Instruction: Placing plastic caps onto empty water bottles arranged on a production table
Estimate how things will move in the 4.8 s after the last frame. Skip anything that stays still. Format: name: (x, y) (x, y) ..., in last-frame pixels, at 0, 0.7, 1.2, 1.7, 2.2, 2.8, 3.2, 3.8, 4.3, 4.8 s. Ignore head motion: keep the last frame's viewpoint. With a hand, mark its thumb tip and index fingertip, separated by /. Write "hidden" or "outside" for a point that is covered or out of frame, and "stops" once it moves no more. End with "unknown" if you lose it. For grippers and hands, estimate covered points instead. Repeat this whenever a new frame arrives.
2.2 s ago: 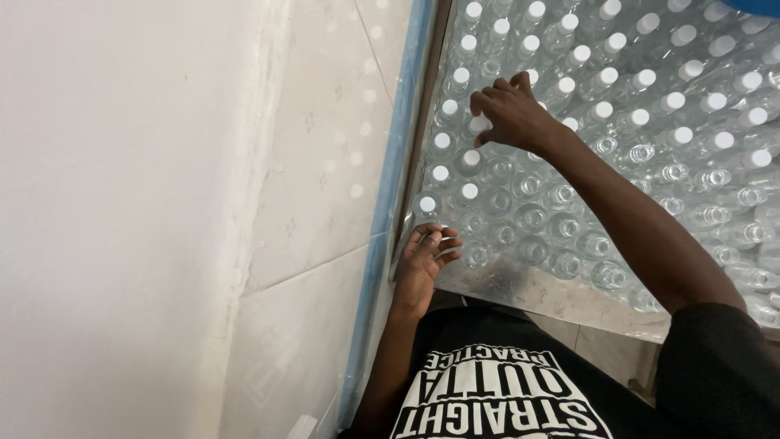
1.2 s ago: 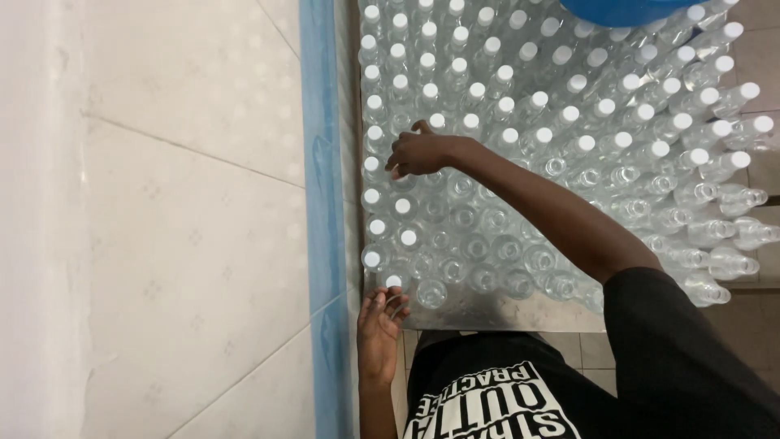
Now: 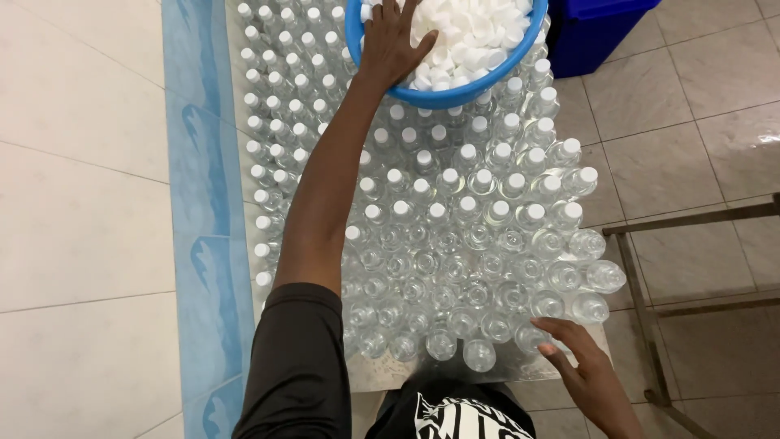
handful of white caps: hidden hidden (356, 273) (287, 365) (257, 394) (256, 384) (255, 381) (258, 387) (262, 382) (266, 370)
white bottle cap: hidden hidden hidden (279, 267) (294, 231) (290, 227) (269, 241) stops
white bottle cap: hidden hidden hidden hidden hidden hidden (245, 355) (285, 209) (293, 198) (292, 199)
right hand: (543, 345)/(531, 323) (531, 342)/(522, 320) (377, 284)/(379, 255) (280, 271)/(284, 258) (291, 233)/(299, 226) (290, 229)/(297, 223) (240, 358)/(240, 344) (276, 205)/(289, 204) (285, 193)/(302, 197) (283, 195)/(294, 197)

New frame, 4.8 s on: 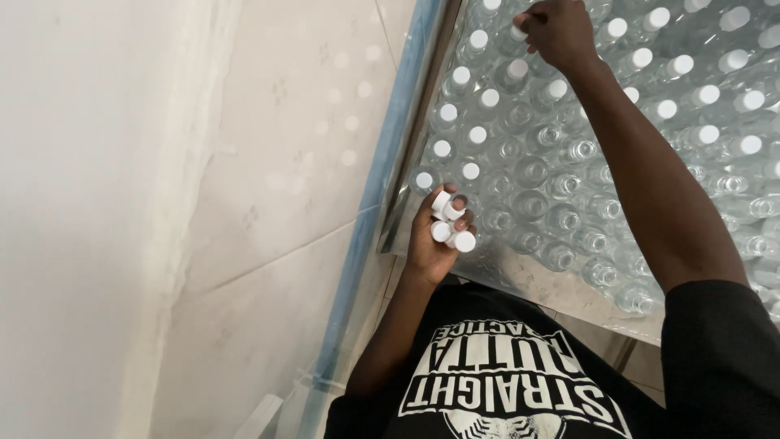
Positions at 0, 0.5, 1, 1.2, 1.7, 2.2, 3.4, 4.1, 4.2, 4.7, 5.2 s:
handful of white caps: (450, 222) (456, 214) (432, 226) (422, 230) (450, 226) (482, 242) (477, 242) (472, 255) (454, 249) (439, 244) (463, 256)
white bottle cap: hidden (477, 228) (525, 114) stops
white bottle cap: hidden hidden hidden hidden hidden (492, 202) (510, 148) stops
white bottle cap: hidden hidden hidden hidden hidden hidden hidden (513, 197) (504, 192) (500, 180) (498, 180)
left hand: (438, 193)/(449, 194) (440, 182)/(452, 191) (422, 199)/(431, 208) (413, 206)/(421, 215) (442, 198)/(449, 205) (475, 206)/(488, 215) (478, 212)/(496, 208) (475, 224)/(491, 211) (453, 218)/(467, 211) (440, 224)/(451, 212) (464, 223)/(487, 219)
right hand: (515, 17)/(522, 28) (470, 239)/(473, 199) (511, 125)/(515, 104) (513, 115)/(515, 109) (511, 117)/(512, 104) (492, 213)/(490, 194) (504, 152)/(504, 138) (506, 222)/(505, 189) (496, 206)/(496, 179) (495, 186)/(496, 179) (495, 181)/(494, 175)

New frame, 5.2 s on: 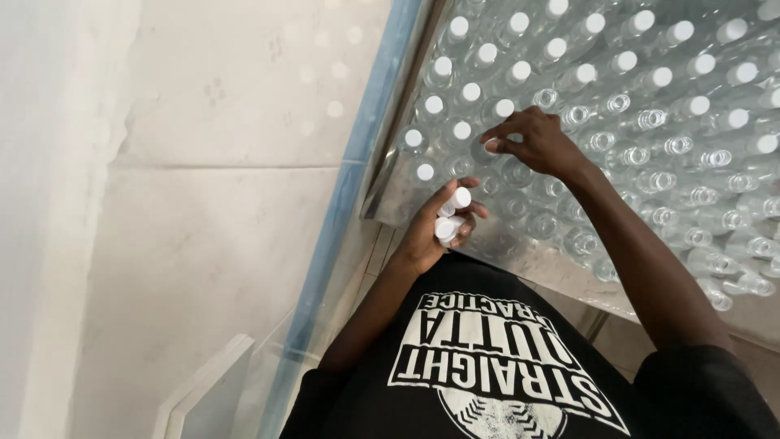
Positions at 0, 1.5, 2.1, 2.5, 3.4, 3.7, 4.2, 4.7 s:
handful of white caps: (451, 216) (421, 239) (433, 244) (433, 239) (446, 252) (442, 240) (442, 234) (463, 244)
white bottle cap: (462, 196) (461, 167) stops
white bottle cap: hidden (428, 217) (457, 214) (459, 204) stops
white bottle cap: hidden hidden hidden hidden (462, 234) (496, 191) stops
white bottle cap: hidden hidden hidden hidden hidden (447, 234) (450, 222) (483, 215)
left hand: (454, 181)/(478, 179) (425, 211)/(440, 201) (452, 213)/(445, 210) (444, 206)/(444, 193) (426, 206)/(451, 206) (451, 236)/(446, 213) (449, 209)/(452, 208) (486, 210)/(495, 202)
right hand: (488, 143)/(487, 139) (455, 170)/(460, 162) (456, 224)/(453, 207) (456, 206)/(455, 194) (457, 248)/(458, 220) (490, 202)/(494, 179) (487, 193)/(487, 182) (506, 220)/(508, 189)

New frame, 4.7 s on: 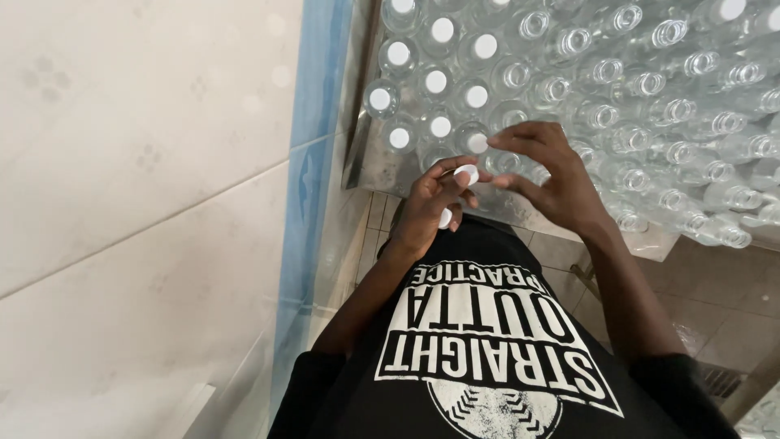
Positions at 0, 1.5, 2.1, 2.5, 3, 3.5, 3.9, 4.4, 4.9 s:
handful of white caps: hidden hidden hidden hidden hidden hidden outside outside (714, 100)
white bottle cap: (467, 176) hidden (508, 124) stops
white bottle cap: hidden (520, 156) (513, 69) (509, 68) (506, 79) stops
left hand: (467, 176)/(477, 162) (516, 152)/(503, 103) (444, 118)/(441, 98) (448, 109)/(453, 98) outside outside outside outside (739, 56)/(752, 70)
right hand: (490, 184)/(489, 147) (515, 171)/(506, 143) (496, 87)/(505, 56) (496, 75)/(498, 66) (572, 152)/(579, 108) (759, 247)/(756, 223) (763, 239)/(759, 212) (765, 235)/(761, 209) outside

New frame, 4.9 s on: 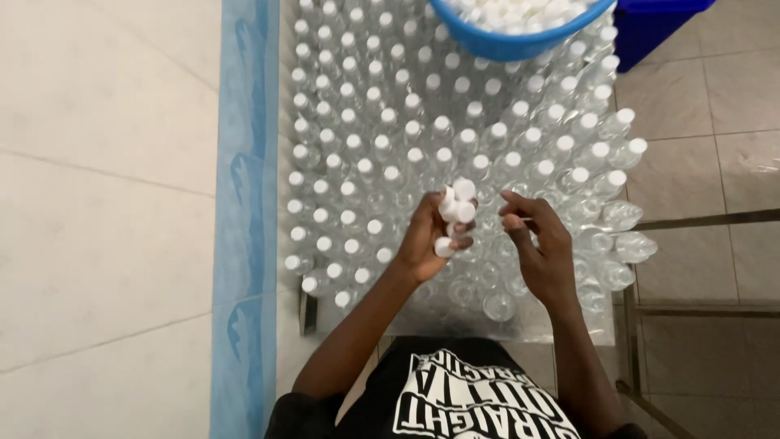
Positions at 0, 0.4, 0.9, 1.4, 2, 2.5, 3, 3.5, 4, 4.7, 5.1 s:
handful of white caps: (456, 213) (392, 295) (342, 303) (339, 300) (350, 290) (356, 290) (355, 289) (384, 290) (379, 293) (365, 288) (379, 309)
white bottle cap: hidden (393, 277) (374, 200) (384, 195) (371, 199) stops
white bottle cap: hidden hidden hidden hidden (354, 276) (405, 197) (405, 196) (401, 201) stops
white bottle cap: hidden hidden hidden hidden hidden hidden hidden (377, 267) (431, 181) (426, 186) (424, 183)
left hand: (447, 190)/(469, 193) (386, 277)/(404, 279) (329, 286)/(345, 281) (323, 285)/(337, 281) (337, 270)/(352, 266) (340, 271)/(354, 272) (340, 270)/(355, 279) (380, 266)/(390, 281) (372, 268)/(389, 272) (349, 258)/(381, 263) (379, 273)/(403, 297)
right hand: (506, 217)/(502, 202) (389, 283)/(394, 265) (372, 203)/(372, 194) (381, 195)/(385, 190) (346, 279)/(351, 262) (399, 209)/(401, 191) (399, 200)/(403, 198) (369, 262)/(362, 254) (420, 194)/(428, 176) (418, 179)/(424, 178) (386, 289)/(377, 278)

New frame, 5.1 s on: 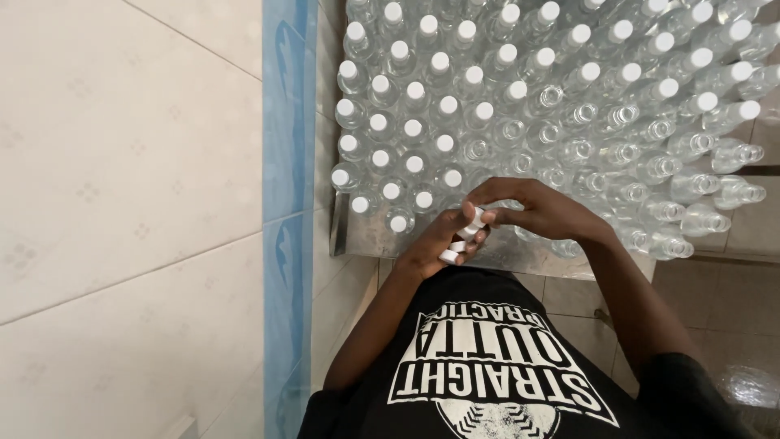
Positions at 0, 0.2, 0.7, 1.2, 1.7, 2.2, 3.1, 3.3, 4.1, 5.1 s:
handful of white caps: (462, 238) (459, 240) (423, 224) (421, 222) (440, 211) (457, 222) (463, 213) (473, 216) (443, 225) (431, 268)
white bottle cap: (479, 216) (485, 210) (483, 153) (483, 148) stops
white bottle cap: hidden hidden hidden (427, 198) (452, 185) (523, 143) (520, 123) stops
white bottle cap: hidden hidden hidden hidden hidden hidden hidden (486, 190) (558, 93) (558, 96)
white bottle cap: hidden hidden hidden hidden hidden hidden hidden hidden (450, 199) (459, 218)
left hand: (470, 197)/(488, 226) (471, 201)/(483, 221) (420, 186)/(436, 186) (421, 193)/(439, 184) (442, 182)/(456, 180) (471, 189)/(481, 195) (464, 181)/(478, 185) (473, 176)/(495, 187) (440, 192)/(464, 187) (433, 220)/(453, 231)
right hand: (483, 216)/(467, 202) (487, 208)/(480, 203) (482, 154)/(484, 149) (479, 145)/(483, 144) (478, 148)/(481, 137) (504, 163)/(516, 136) (514, 134)/(514, 116) (492, 197)/(492, 168) (554, 91)/(552, 89) (457, 230)/(458, 211)

